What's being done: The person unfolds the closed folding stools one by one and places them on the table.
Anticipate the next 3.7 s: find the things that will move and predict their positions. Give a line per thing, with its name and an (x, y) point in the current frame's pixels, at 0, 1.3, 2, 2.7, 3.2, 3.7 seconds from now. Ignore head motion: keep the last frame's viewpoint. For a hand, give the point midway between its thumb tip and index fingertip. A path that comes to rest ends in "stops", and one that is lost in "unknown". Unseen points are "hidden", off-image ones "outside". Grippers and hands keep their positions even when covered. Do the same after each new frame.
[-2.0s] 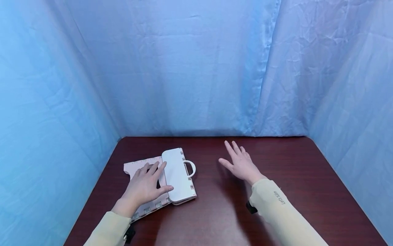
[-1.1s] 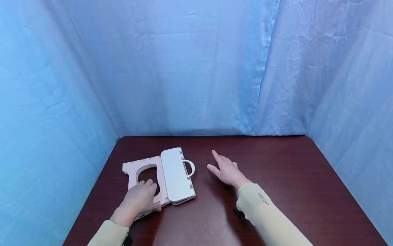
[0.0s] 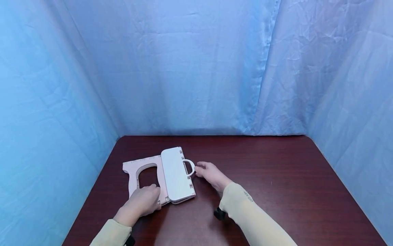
pink and white folding stool: (164, 179) (170, 179) (174, 179) (178, 177) (181, 175) (184, 173)
left hand: (160, 202) (164, 203) (167, 202) (171, 201) (175, 200) (178, 199)
right hand: (197, 165) (201, 167) (206, 169) (210, 165) (212, 161) (215, 157)

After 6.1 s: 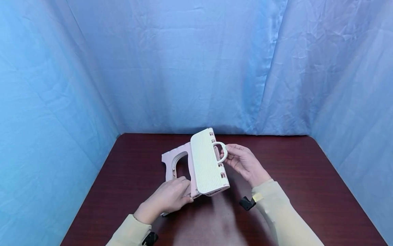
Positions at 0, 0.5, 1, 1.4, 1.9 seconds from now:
pink and white folding stool: (196, 168) (198, 167) (200, 166) (203, 165) (205, 163)
left hand: (192, 196) (194, 195) (195, 194) (198, 194) (203, 190)
right hand: (227, 147) (227, 144) (228, 143) (230, 140) (231, 137)

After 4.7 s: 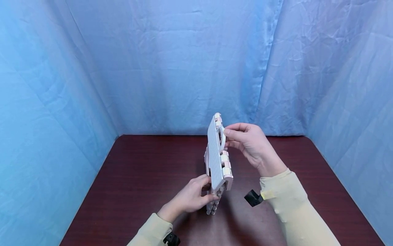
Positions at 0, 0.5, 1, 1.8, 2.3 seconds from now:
right hand: (225, 131) (224, 131) (223, 132) (231, 129) (233, 143)

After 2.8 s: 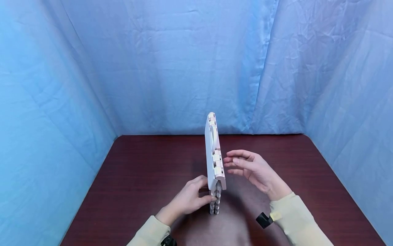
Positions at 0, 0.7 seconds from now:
right hand: (232, 157) (229, 180)

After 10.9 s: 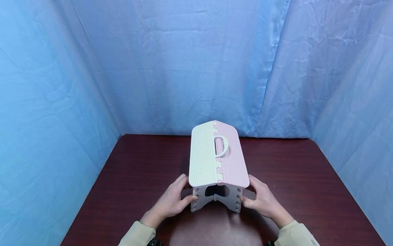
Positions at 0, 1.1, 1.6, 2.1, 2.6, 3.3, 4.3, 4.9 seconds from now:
left hand: (199, 189) (185, 173) (195, 166) (213, 163) (217, 164) (218, 165) (217, 169) (217, 170)
right hand: (240, 186) (252, 175) (250, 162) (234, 148) (223, 140) (222, 142) (223, 148) (222, 149)

